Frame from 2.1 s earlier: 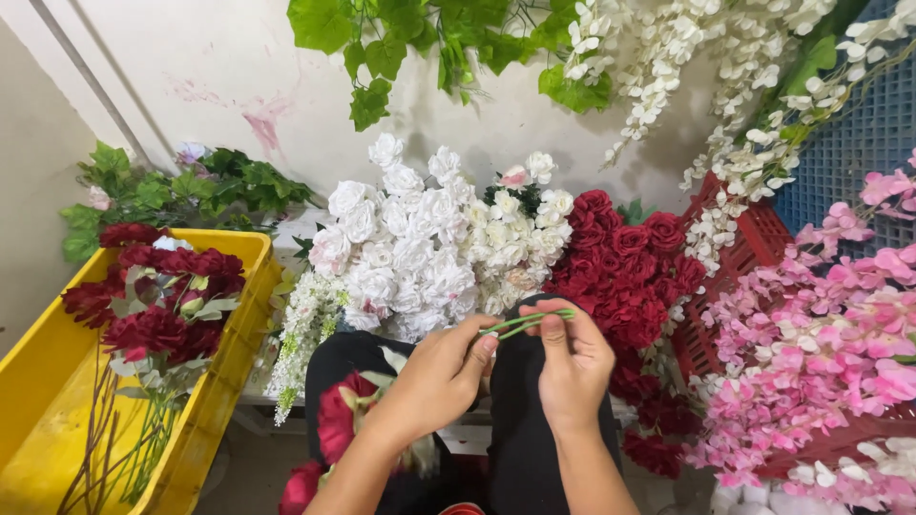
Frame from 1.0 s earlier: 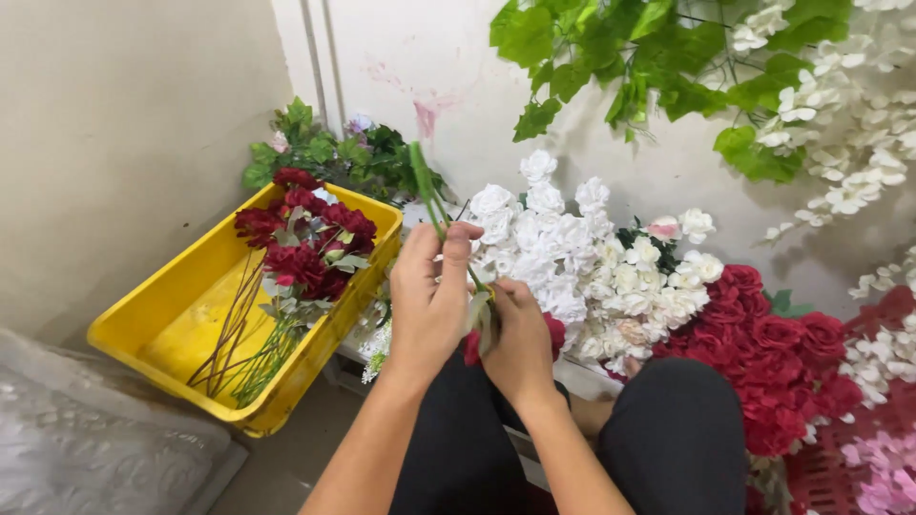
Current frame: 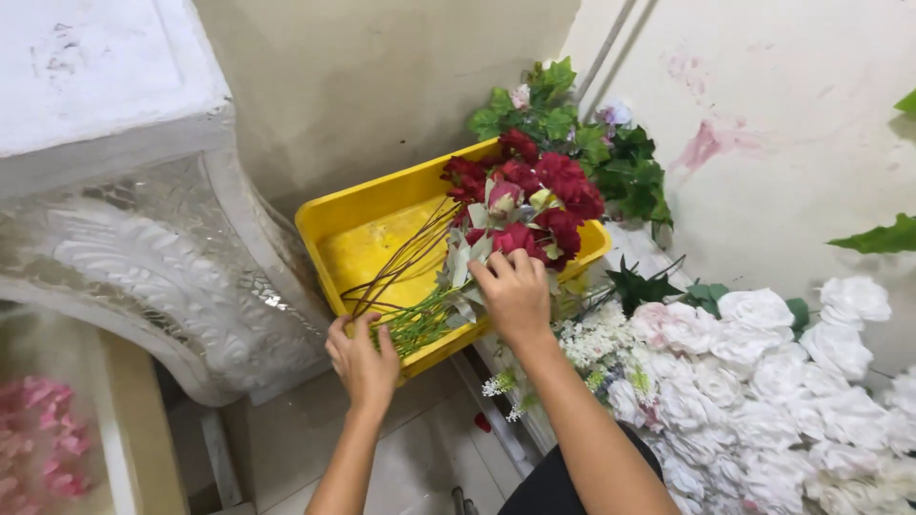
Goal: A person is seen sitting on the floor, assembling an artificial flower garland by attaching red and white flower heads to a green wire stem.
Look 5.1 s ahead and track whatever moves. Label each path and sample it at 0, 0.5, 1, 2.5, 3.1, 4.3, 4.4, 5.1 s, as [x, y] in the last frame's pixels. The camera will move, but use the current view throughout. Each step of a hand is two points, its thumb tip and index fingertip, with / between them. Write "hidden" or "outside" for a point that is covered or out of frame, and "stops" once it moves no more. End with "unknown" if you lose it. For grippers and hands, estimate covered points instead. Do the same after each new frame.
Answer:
left hand: [385, 330]/[381, 319] [408, 331]/[420, 305] [441, 311]/[435, 299] outside outside outside outside outside
right hand: [483, 271]/[475, 267] [498, 265]/[492, 260] [473, 301]/[469, 272] outside outside outside outside outside

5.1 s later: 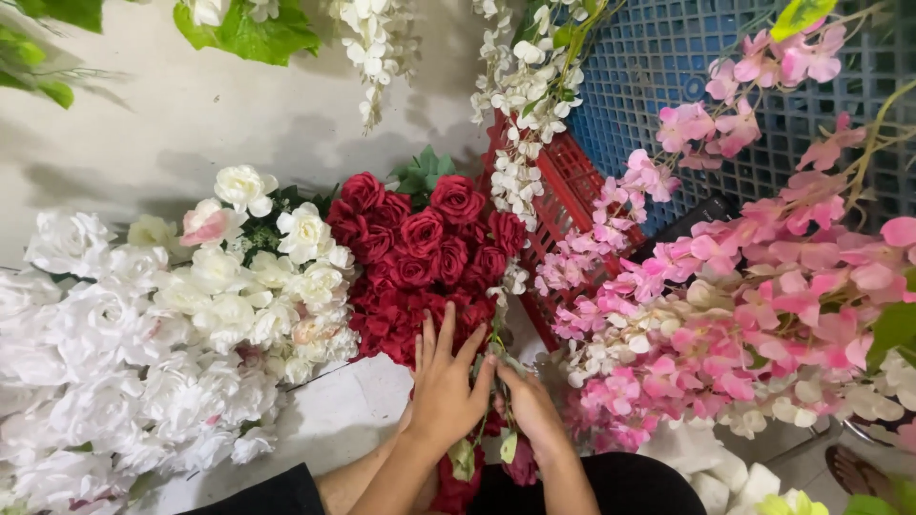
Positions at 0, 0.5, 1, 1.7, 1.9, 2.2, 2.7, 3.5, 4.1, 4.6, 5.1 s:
red artificial peony sprig with green stem: [494, 401] [446, 430] outside outside outside outside outside outside outside hidden hidden
left hand: [493, 362]/[483, 327] [435, 434]/[433, 399] outside outside outside outside outside outside outside outside outside
right hand: [499, 363]/[481, 369] [458, 434]/[436, 431] outside outside outside outside outside outside outside outside outside

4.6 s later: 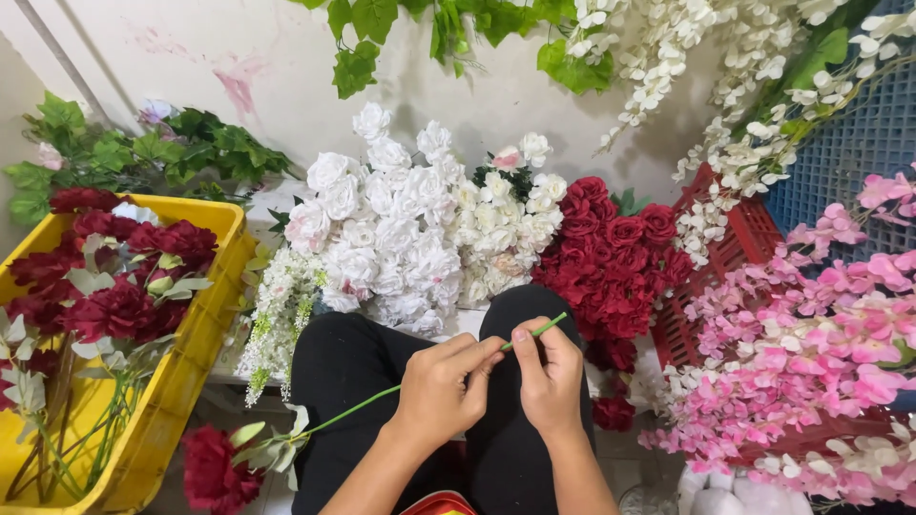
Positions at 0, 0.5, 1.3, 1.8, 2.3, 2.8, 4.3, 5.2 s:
red artificial peony sprig with green stem: [315, 429] [318, 441] [324, 456] [323, 459] [319, 450] [324, 458] [369, 389] [423, 343]
left hand: [488, 361]/[503, 345] [487, 357]/[504, 340] [482, 356]/[500, 338] [510, 355]/[508, 336] [507, 353]/[514, 345] [507, 350]/[513, 340] [485, 346]/[491, 340] [454, 343]/[455, 335]
right hand: [519, 336]/[511, 342] [517, 331]/[506, 330] [515, 330]/[504, 326] [545, 325]/[524, 321] [528, 341]/[530, 330] [525, 336]/[528, 330] [526, 329]/[517, 329] [539, 310]/[535, 325]

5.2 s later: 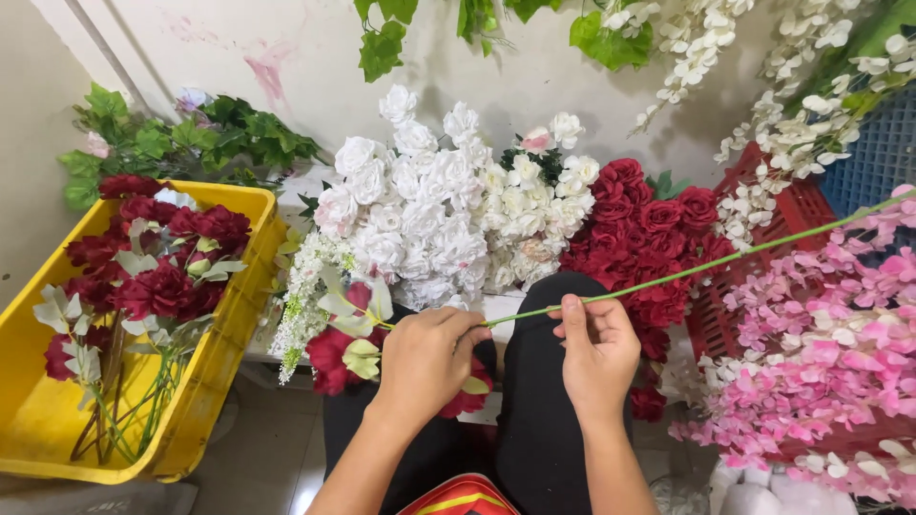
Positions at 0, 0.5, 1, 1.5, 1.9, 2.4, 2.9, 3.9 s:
red artificial peony sprig with green stem: [451, 329] [453, 326] [484, 310] [502, 314] [510, 313] [511, 317] [484, 337] [418, 337]
left hand: [482, 331]/[483, 323] [460, 329]/[466, 326] [491, 329]/[489, 295] [494, 335]/[501, 289] [438, 311]/[441, 287] [404, 309]/[426, 289] [502, 347]/[511, 316] [457, 338]/[464, 331]
right hand: [571, 299]/[566, 315] [516, 333]/[514, 317] [539, 321]/[538, 317] [536, 324]/[538, 322] [566, 317]/[565, 321] [558, 321]/[557, 321] [530, 338]/[527, 320] [558, 322]/[569, 299]

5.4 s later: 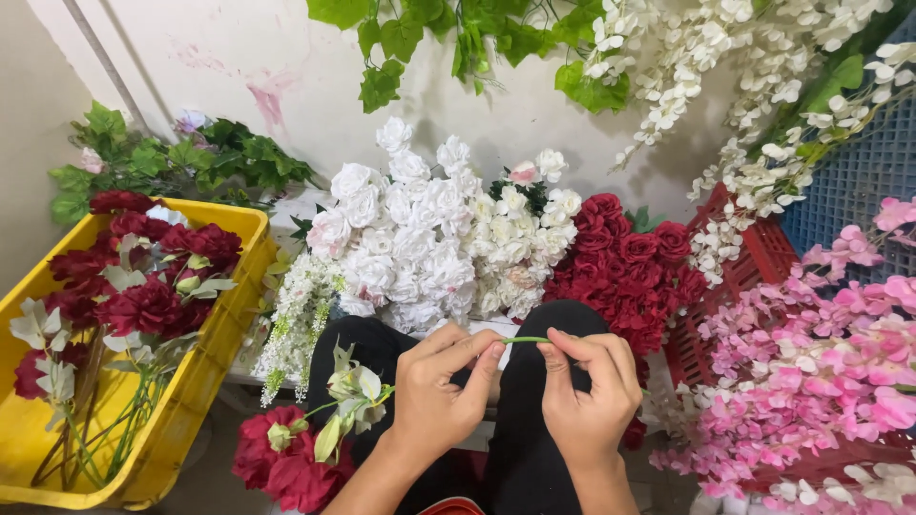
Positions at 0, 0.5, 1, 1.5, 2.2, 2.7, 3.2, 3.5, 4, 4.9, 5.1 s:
red artificial peony sprig with green stem: [375, 401] [408, 409] [397, 416] [397, 428] [395, 430] [400, 426] [387, 438] [384, 438] [383, 434] [377, 439] [377, 441]
left hand: [494, 352]/[500, 341] [519, 367]/[524, 349] [483, 337]/[506, 324] [514, 378]/[527, 360] [519, 380]/[494, 318] [510, 382]/[522, 347] [509, 394]/[521, 381] [515, 399]/[517, 408] [509, 397]/[507, 416] [509, 405]/[500, 429] [511, 403]/[495, 428]
right hand: [544, 343]/[555, 337] [551, 359]/[558, 357] [543, 319]/[534, 302] [508, 337]/[506, 295] [534, 330]/[512, 340] [538, 333]/[519, 356] [514, 359]/[523, 389] [513, 372]/[526, 399] [506, 371]/[514, 402] [513, 378]/[518, 410] [513, 368]/[514, 410]

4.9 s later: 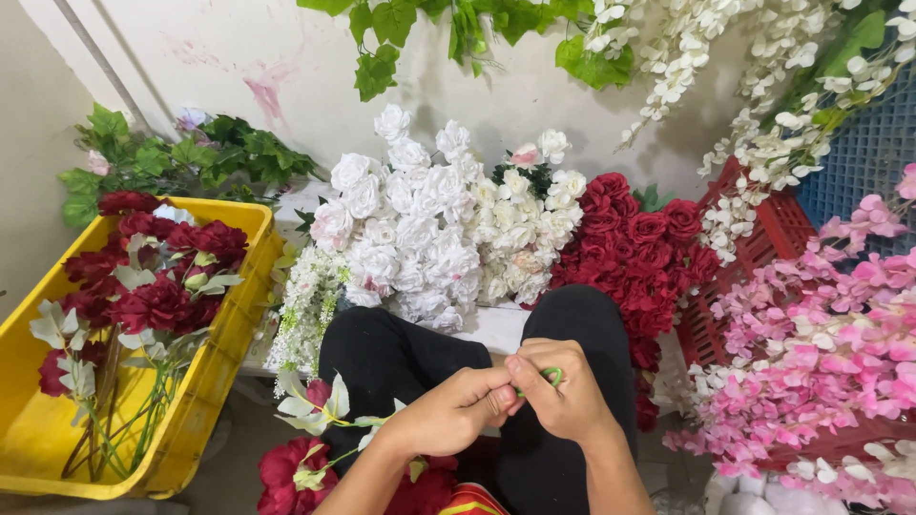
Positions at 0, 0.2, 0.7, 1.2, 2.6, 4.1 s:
red artificial peony sprig with green stem: [379, 429] [379, 431] [383, 426] [381, 422] [395, 383] [254, 203]
left hand: [512, 391]/[504, 415] [514, 389]/[498, 415] [500, 382]/[488, 412] [504, 382]/[499, 401] [481, 379]/[484, 390] [301, 317]/[307, 292]
right hand: [514, 364]/[520, 396] [513, 354]/[516, 396] [512, 372]/[529, 399] [526, 358]/[527, 386] [540, 327]/[551, 365] [314, 362]/[313, 357]

